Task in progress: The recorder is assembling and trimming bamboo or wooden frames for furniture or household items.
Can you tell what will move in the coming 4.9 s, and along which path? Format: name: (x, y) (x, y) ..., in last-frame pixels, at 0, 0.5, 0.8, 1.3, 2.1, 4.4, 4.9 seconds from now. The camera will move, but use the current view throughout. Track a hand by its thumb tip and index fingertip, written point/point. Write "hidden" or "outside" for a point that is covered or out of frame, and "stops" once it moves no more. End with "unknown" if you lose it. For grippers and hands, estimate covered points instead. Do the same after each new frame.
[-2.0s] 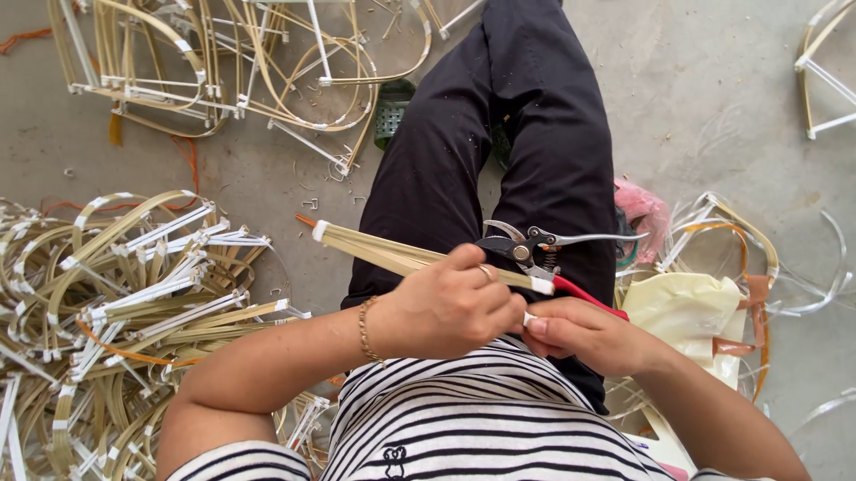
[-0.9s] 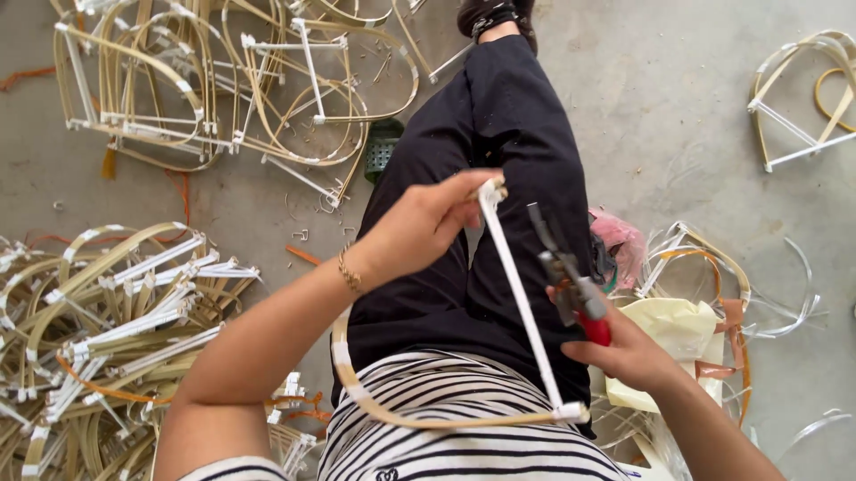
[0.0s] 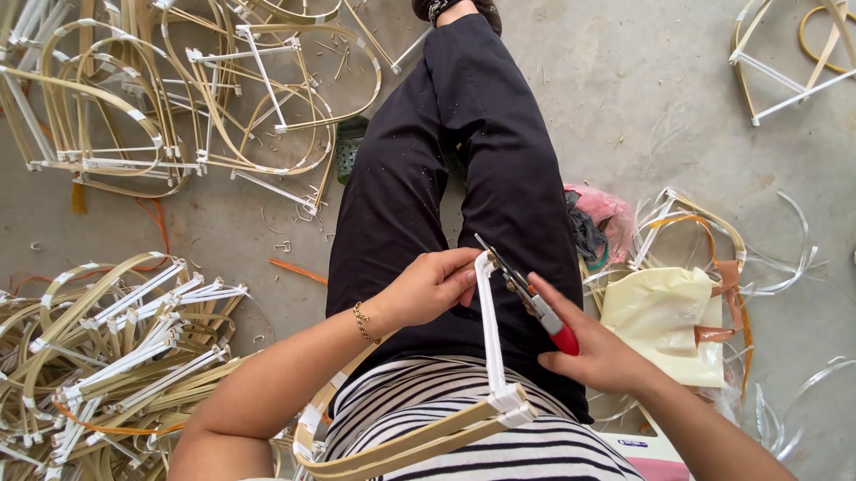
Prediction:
D-shaped bamboo frame with white crossbar: (415, 381) (401, 394) (403, 377) (428, 251) (372, 263) hidden hidden
red-handled pruning shears: (531, 298) (529, 310) (512, 297) (553, 217) (542, 256) hidden hidden
large tied bundle of bamboo frames: (120, 371) (120, 371) (120, 371) (120, 371) (120, 371) (120, 371) (171, 390)
left hand: (477, 273)/(495, 266) (477, 286)/(494, 285) (467, 274)/(482, 273) (393, 173)/(397, 136) (407, 183)/(429, 190) (175, 371)/(181, 369) (237, 370)/(218, 371)
right hand: (544, 363)/(532, 274) (546, 365)/(526, 281) (530, 335)/(516, 279) (529, 272)/(527, 232) (569, 291)/(558, 245) unknown

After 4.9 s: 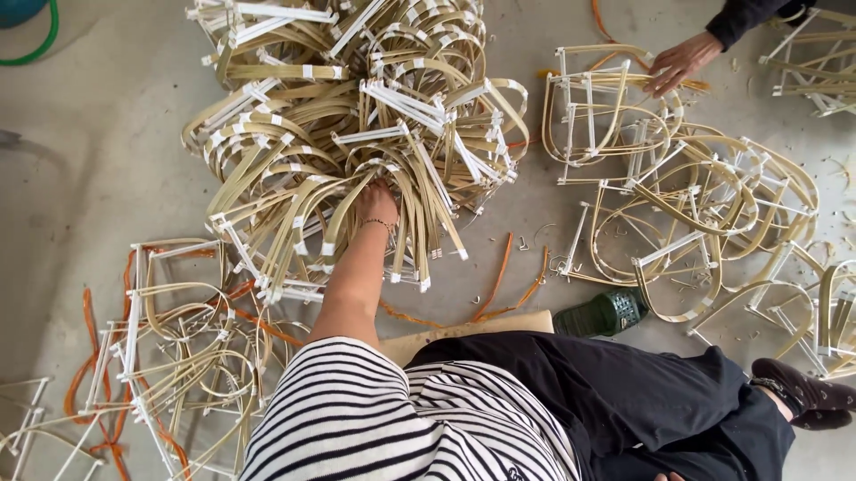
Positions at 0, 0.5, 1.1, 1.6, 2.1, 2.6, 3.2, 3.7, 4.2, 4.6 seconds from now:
large tied bundle of bamboo frames: (354, 140) (366, 127) (449, 214) (737, 245) outside outside outside outside outside outside
left hand: (384, 198)/(377, 179) (395, 125)/(390, 151) unknown

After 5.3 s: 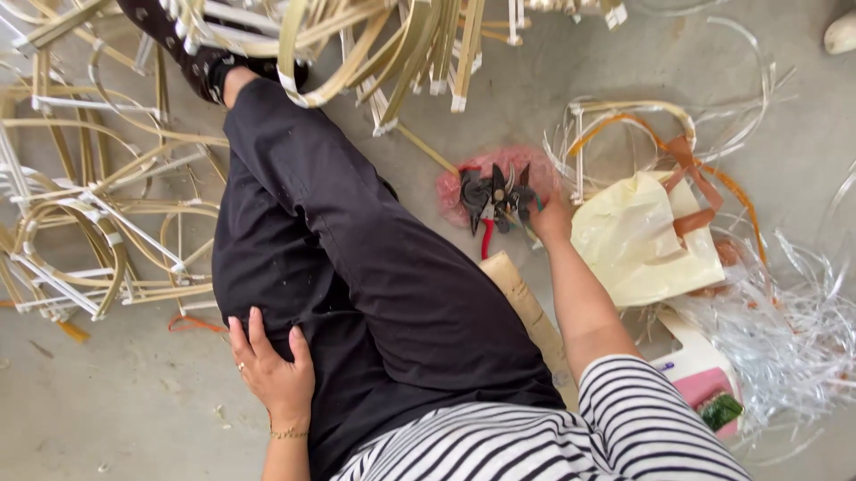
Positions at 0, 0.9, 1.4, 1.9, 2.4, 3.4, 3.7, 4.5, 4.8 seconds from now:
green-handled scissors: (524, 195) (524, 195) (524, 195) (519, 260) (453, 318) (380, 350) (354, 203) (398, 42) (402, 30)
left hand: (297, 330)/(254, 311) (456, 183)/(443, 167) (453, 186)/(444, 172) (457, 223)/(446, 208) (452, 227)/(454, 208) (383, 244)/(439, 233) (332, 287)/(292, 260) (325, 300)/(291, 278) (324, 304)/(291, 282)
right hand: (531, 206)/(543, 204) (566, 82)/(580, 71) (530, 204)/(545, 194) (556, 248)/(556, 243) (488, 308)/(488, 289) (436, 311)/(425, 256) (404, 134)/(397, 161) (411, 0)/(416, 44) outside/(431, 22)

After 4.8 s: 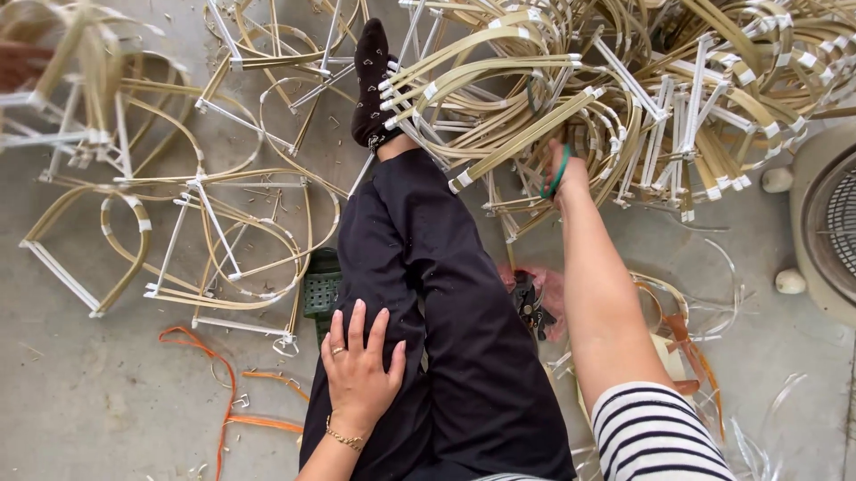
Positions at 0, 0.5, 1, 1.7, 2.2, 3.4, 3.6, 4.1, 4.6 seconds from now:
green-handled scissors: (555, 163) (567, 317) hidden hidden hidden hidden hidden (549, 302) (549, 302)
D-shaped bamboo frame with white crossbar: (528, 139) (528, 139) (549, 223) (401, 327) (438, 314) (554, 325) (473, 289) (427, 358) (405, 383)
left hand: (399, 344)/(383, 310) (442, 280)/(422, 240) (475, 301)/(470, 310) (360, 374)/(365, 346) (355, 389)/(355, 357) outside/(419, 448) (404, 451)/(395, 419) (330, 371)/(313, 339) (327, 360)/(328, 352)
right hand: (555, 138)/(554, 162) (553, 326)/(568, 309) (537, 328)/(528, 308) (483, 453)/(487, 415) (486, 424)/(497, 397) (491, 350)/(510, 325) (497, 346)/(502, 310) (476, 410)/(471, 359) outside/(439, 434)

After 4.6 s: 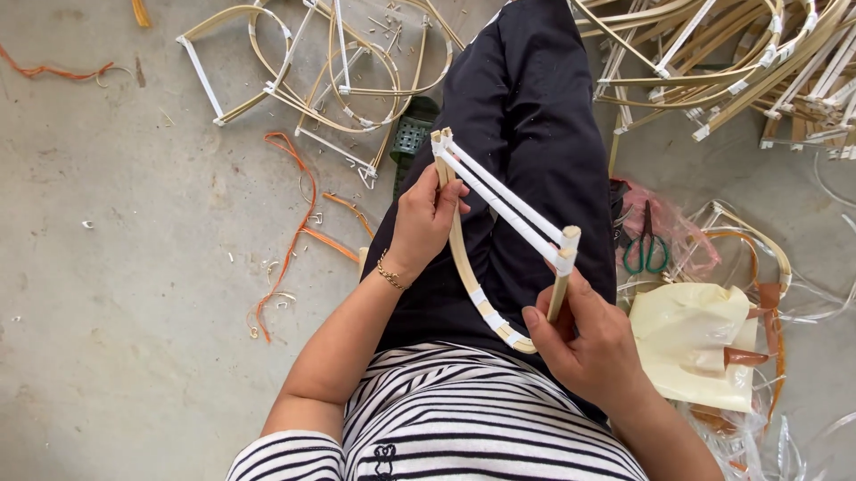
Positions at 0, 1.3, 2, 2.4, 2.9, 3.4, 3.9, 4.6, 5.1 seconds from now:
red-handled pruning shears: (617, 252) (617, 252) (579, 287) (572, 308) (556, 306) (558, 268) (562, 240) (566, 306) (561, 286)
D-shaped bamboo frame with white crossbar: (506, 240) (485, 272) (441, 365) (429, 384) (438, 380) (438, 342) (450, 293) (454, 290) (437, 334)
left hand: (456, 179)/(456, 176) (525, 234)/(524, 255) (502, 263)/(512, 246) (497, 280)/(515, 265) (498, 286)/(508, 275) (458, 230)/(464, 212) (449, 251)/(492, 227) (474, 224)/(486, 209) (502, 350)/(522, 320)
right hand: (531, 310)/(554, 256) (644, 287)/(647, 286) (609, 327)/(621, 279) (584, 371)/(568, 302) (561, 353)/(552, 295) (558, 312)/(560, 281) (542, 282)/(543, 247) (587, 341)/(599, 287) (544, 323)/(555, 349)

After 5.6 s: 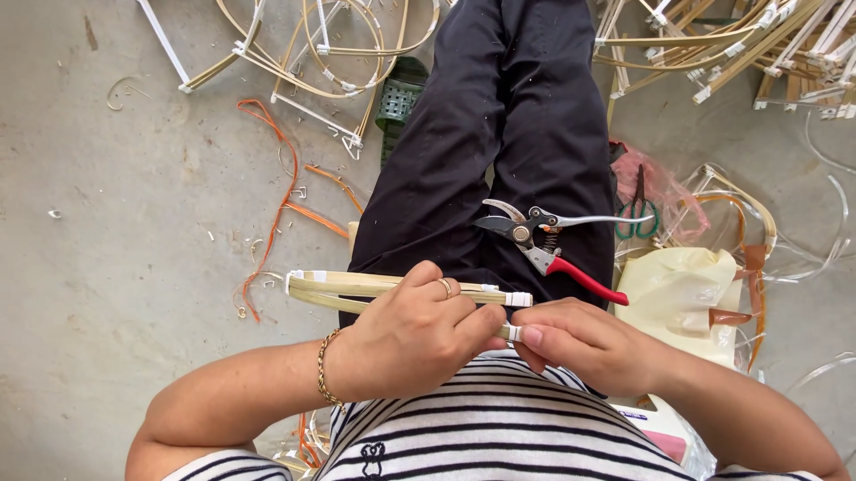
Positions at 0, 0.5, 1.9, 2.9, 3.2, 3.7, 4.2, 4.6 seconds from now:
red-handled pruning shears: (544, 246) (544, 246) (537, 251) (623, 201) stops
D-shaped bamboo frame with white crossbar: (408, 298) (391, 264) (419, 319) outside outside outside hidden hidden
D-shaped bamboo frame with white crossbar: hidden hidden hidden outside outside (566, 135) (568, 151) (582, 140)
left hand: (501, 349)/(495, 321) (473, 246)/(497, 201) (482, 234)/(501, 233) (321, 67)/(268, 22) (456, 175)/(444, 123) (453, 101)/(460, 99) (455, 131)/(473, 122) (459, 147)/(473, 146)
right hand: (525, 332)/(542, 367) (545, 278)/(562, 216) (539, 292)/(536, 246) (629, 149)/(649, 131) (621, 57)/(634, 36) (626, 240)/(662, 209) (533, 265)/(536, 243) (546, 269)/(548, 225)

